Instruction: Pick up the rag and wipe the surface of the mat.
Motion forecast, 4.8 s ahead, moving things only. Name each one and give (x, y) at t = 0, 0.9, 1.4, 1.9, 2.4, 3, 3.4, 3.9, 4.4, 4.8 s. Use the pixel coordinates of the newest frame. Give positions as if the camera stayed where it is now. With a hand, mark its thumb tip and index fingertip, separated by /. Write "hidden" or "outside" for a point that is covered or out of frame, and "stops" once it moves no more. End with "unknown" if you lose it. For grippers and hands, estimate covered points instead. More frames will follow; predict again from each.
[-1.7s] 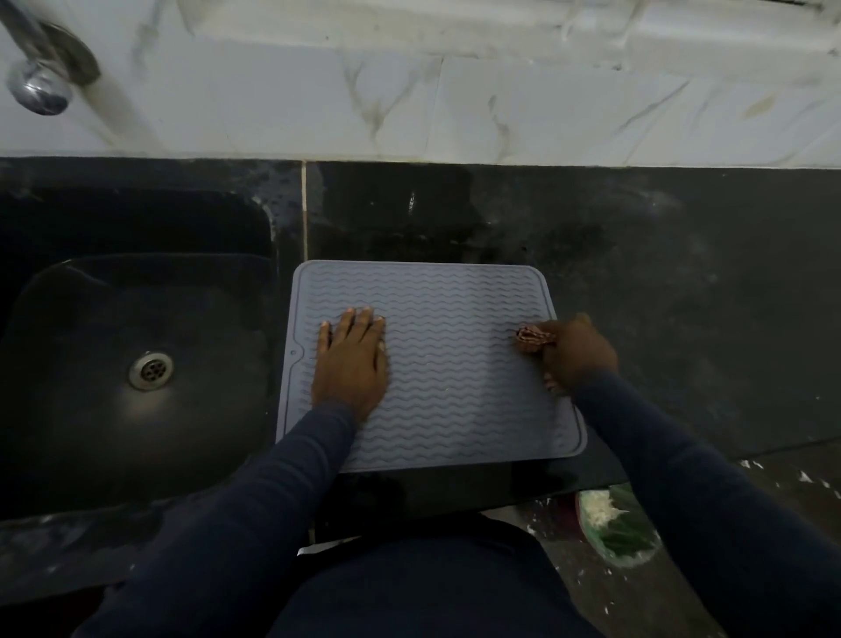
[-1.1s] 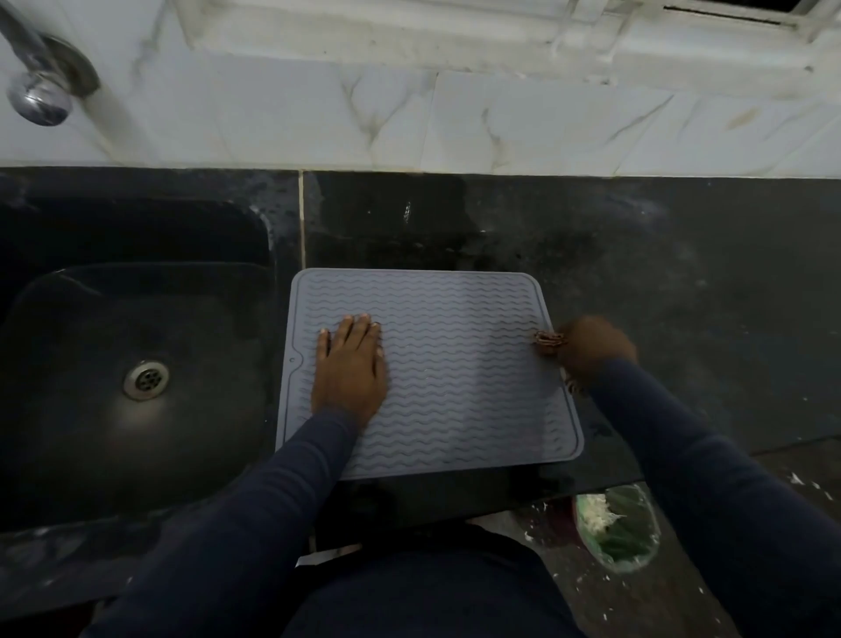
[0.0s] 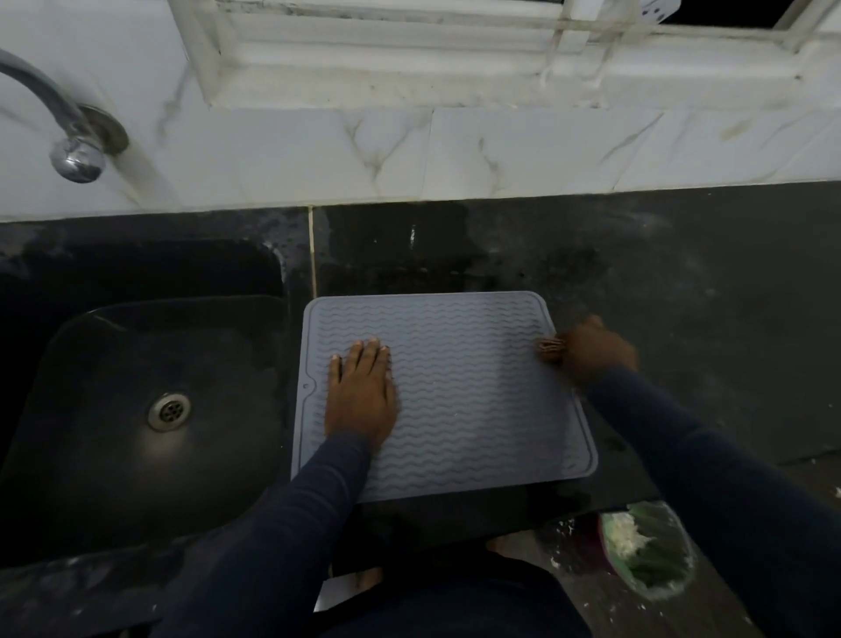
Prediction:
red and white checked rag: (553, 350) (403, 346) (460, 315) (520, 342) (529, 336) (455, 338) (453, 300) (550, 323) (561, 327) (444, 343)
left hand: (386, 371)/(381, 345) (388, 370)/(383, 343) (386, 370)/(368, 341) (386, 371)/(367, 342) (386, 371)/(368, 342) (386, 371)/(364, 342) (404, 356)/(383, 326) (405, 351)/(385, 324) stops
right hand: (546, 348)/(559, 347) (420, 350)/(406, 332) (458, 326)/(457, 322) (516, 335)/(535, 329) (524, 336)/(541, 335) (450, 345)/(456, 334) (463, 313)/(462, 301) (542, 311)/(567, 320) (565, 327)/(576, 330) (439, 344)/(445, 341)

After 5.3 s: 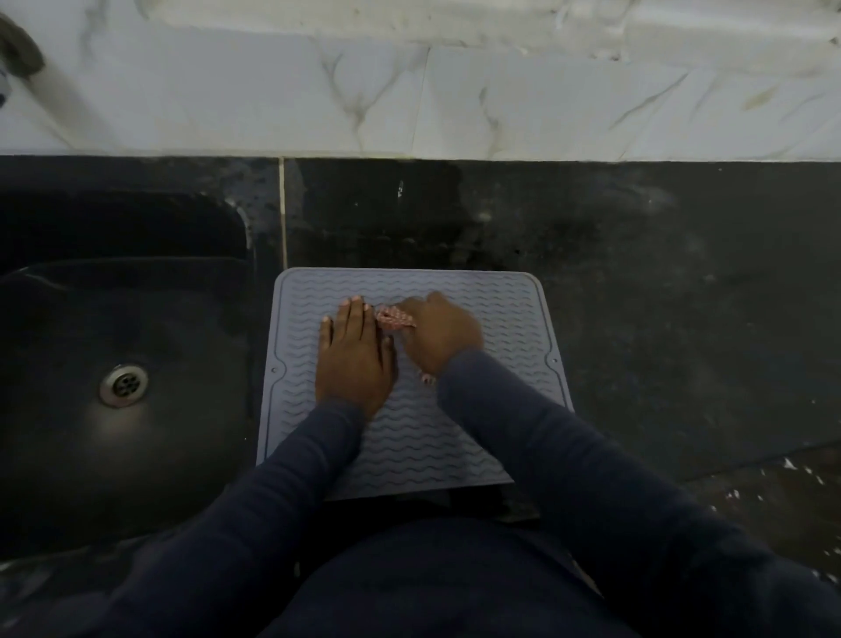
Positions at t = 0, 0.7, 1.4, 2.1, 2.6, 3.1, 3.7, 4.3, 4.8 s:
red and white checked rag: (397, 320) (449, 309) (508, 303) (446, 314) (443, 318) (396, 331) (390, 309) (386, 303) (367, 294)
left hand: (386, 335)/(366, 303) (378, 332)/(363, 296) (379, 331)/(357, 294) (341, 310)/(323, 277) (353, 323)/(346, 291) (351, 321)/(340, 288) (360, 317)/(343, 288) (363, 317)/(342, 287) (369, 309)/(347, 278)
right hand: (390, 318)/(398, 316) (438, 310)/(447, 304) (495, 305)/(512, 304) (434, 316)/(444, 309) (424, 320)/(441, 315) (388, 333)/(399, 321) (386, 309)/(389, 296) (381, 300)/(385, 293) (373, 301)/(374, 286)

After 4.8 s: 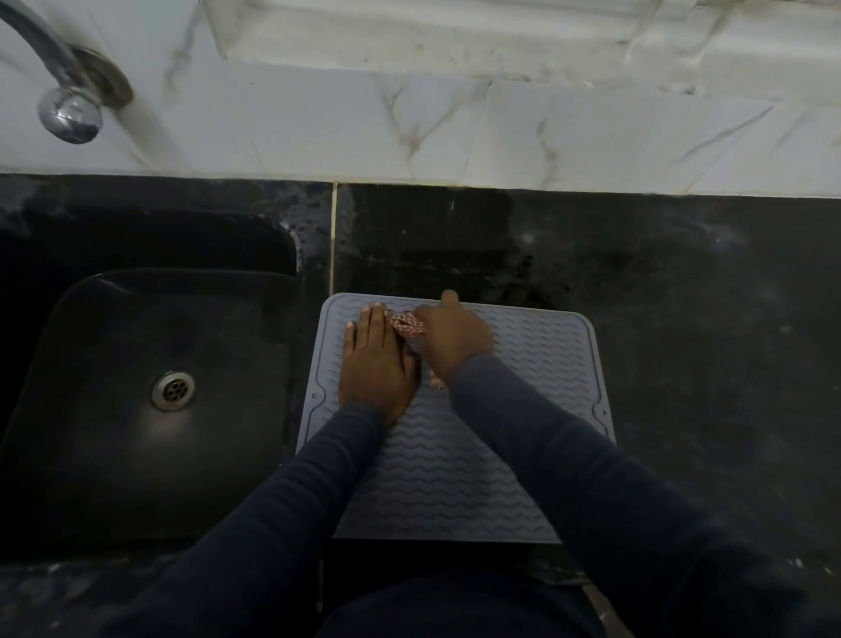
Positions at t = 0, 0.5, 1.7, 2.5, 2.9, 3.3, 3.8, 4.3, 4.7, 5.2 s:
red and white checked rag: (409, 325) (432, 301) (409, 305) (364, 300) (426, 304) (516, 316) (479, 306) (524, 306) (531, 328) (535, 335)
left hand: (411, 344)/(390, 308) (416, 343)/(393, 307) (426, 338)/(398, 295) (378, 331)/(350, 298) (382, 333)/(352, 301) (463, 346)/(451, 310) (463, 348)/(453, 312) (448, 339)/(440, 308) (433, 329)/(419, 292) (451, 339)/(441, 308)
right hand: (415, 334)/(416, 317) (441, 305)/(442, 300) (422, 311)/(417, 298) (374, 293)/(366, 292) (439, 302)/(427, 289) (518, 320)/(516, 309) (494, 317)/(485, 298) (530, 315)/(537, 309) (534, 327)/(546, 323) (527, 337)/(534, 335)

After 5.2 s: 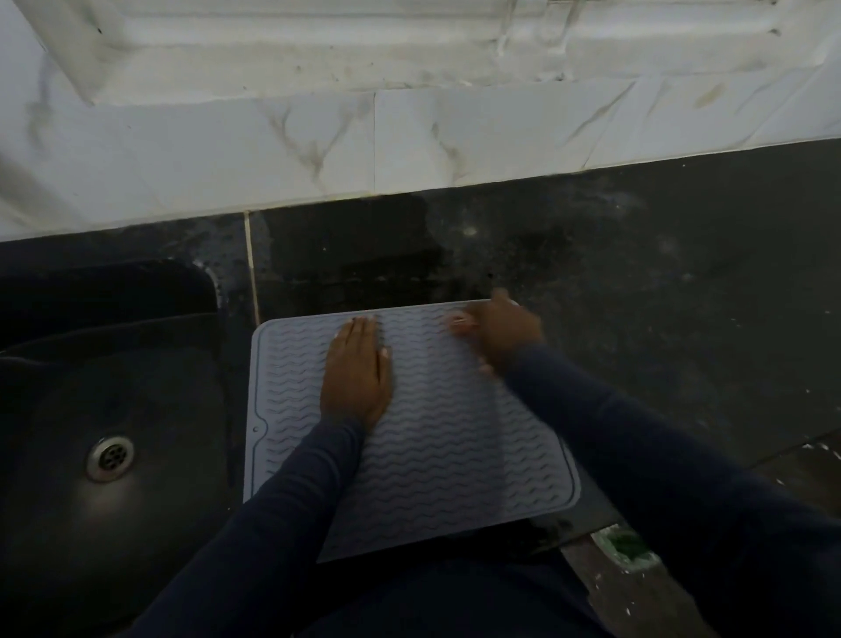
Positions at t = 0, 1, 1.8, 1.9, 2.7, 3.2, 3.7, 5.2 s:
red and white checked rag: (464, 325) (424, 312) (501, 318) (527, 316) (447, 397) (508, 421) (544, 454) (503, 488)
left hand: (383, 346)/(370, 317) (384, 349)/(374, 322) (411, 369)/(386, 337) (411, 367)/(385, 336) (403, 372)/(395, 341) (405, 414)/(389, 379) stops
right hand: (456, 329)/(464, 326) (429, 320)/(430, 305) (504, 322)/(507, 312) (541, 314)/(539, 306) (456, 396)/(452, 382) (507, 427)/(510, 413) (546, 452)/(550, 438) (482, 480)/(506, 476)

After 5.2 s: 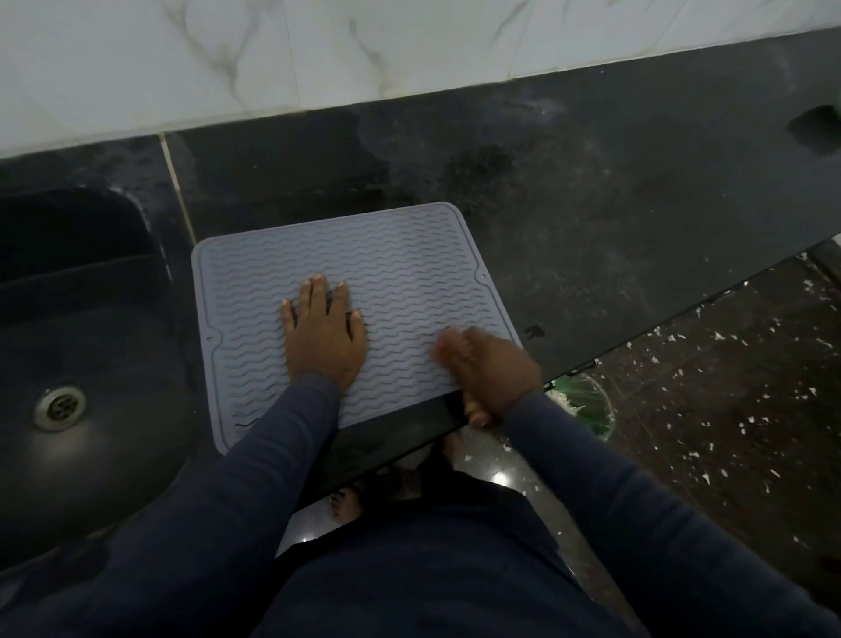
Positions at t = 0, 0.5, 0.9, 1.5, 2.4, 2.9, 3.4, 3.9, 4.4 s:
red and white checked rag: (455, 358) (385, 358) (474, 322) (470, 312) (381, 318) (412, 320) (449, 325) (441, 333) (359, 317)
left hand: (354, 313)/(337, 283) (347, 313)/(336, 286) (339, 321)/(331, 281) (326, 329)/(321, 276) (311, 311)/(299, 278) (319, 316)/(306, 282) (333, 317)/(327, 290) (332, 314)/(319, 286) (336, 308)/(322, 287)
right hand: (434, 350)/(457, 351) (369, 338)/(389, 333) (458, 294)/(470, 299) (455, 279)/(479, 278) (354, 293)/(374, 284) (381, 290)/(401, 294) (428, 287)/(444, 298) (413, 304)/(430, 304) (338, 278)/(348, 278)

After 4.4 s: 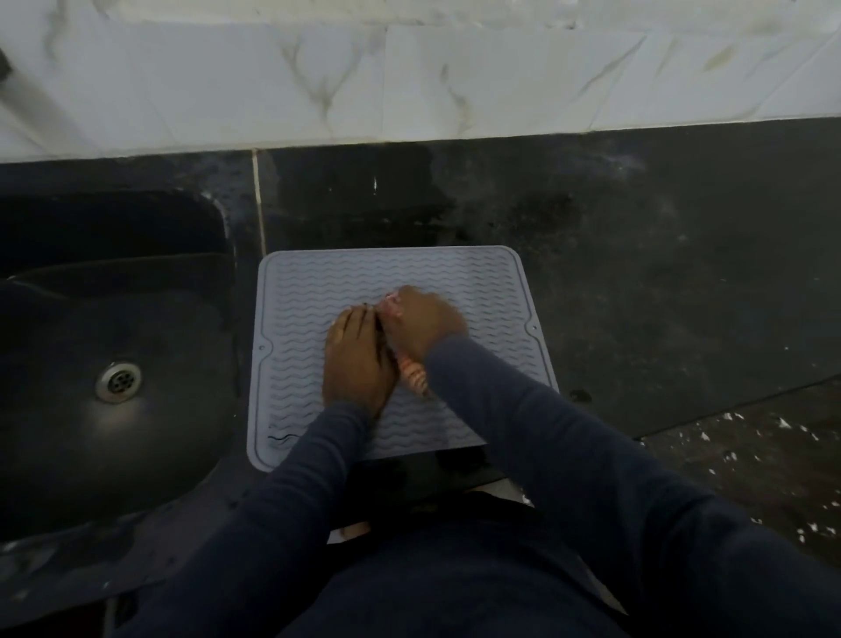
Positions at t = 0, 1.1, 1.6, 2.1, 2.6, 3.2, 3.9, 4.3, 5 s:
red and white checked rag: (403, 350) (443, 309) (442, 328) (437, 321) (466, 353) (563, 405) (481, 408) (567, 395) (598, 392)
left hand: (382, 337)/(373, 314) (387, 337)/(375, 312) (377, 335)/(363, 300) (375, 338)/(355, 298) (383, 345)/(374, 318) (397, 340)/(381, 310) (396, 356)/(377, 330) (425, 365)/(407, 325) (531, 376)/(519, 339)
right hand: (390, 308)/(399, 309) (420, 277)/(443, 272) (417, 300)/(434, 302) (419, 293)/(436, 295) (449, 313)/(463, 318) (551, 368)/(571, 370) (470, 364)/(480, 365) (554, 356)/(567, 350) (560, 361)/(555, 357)

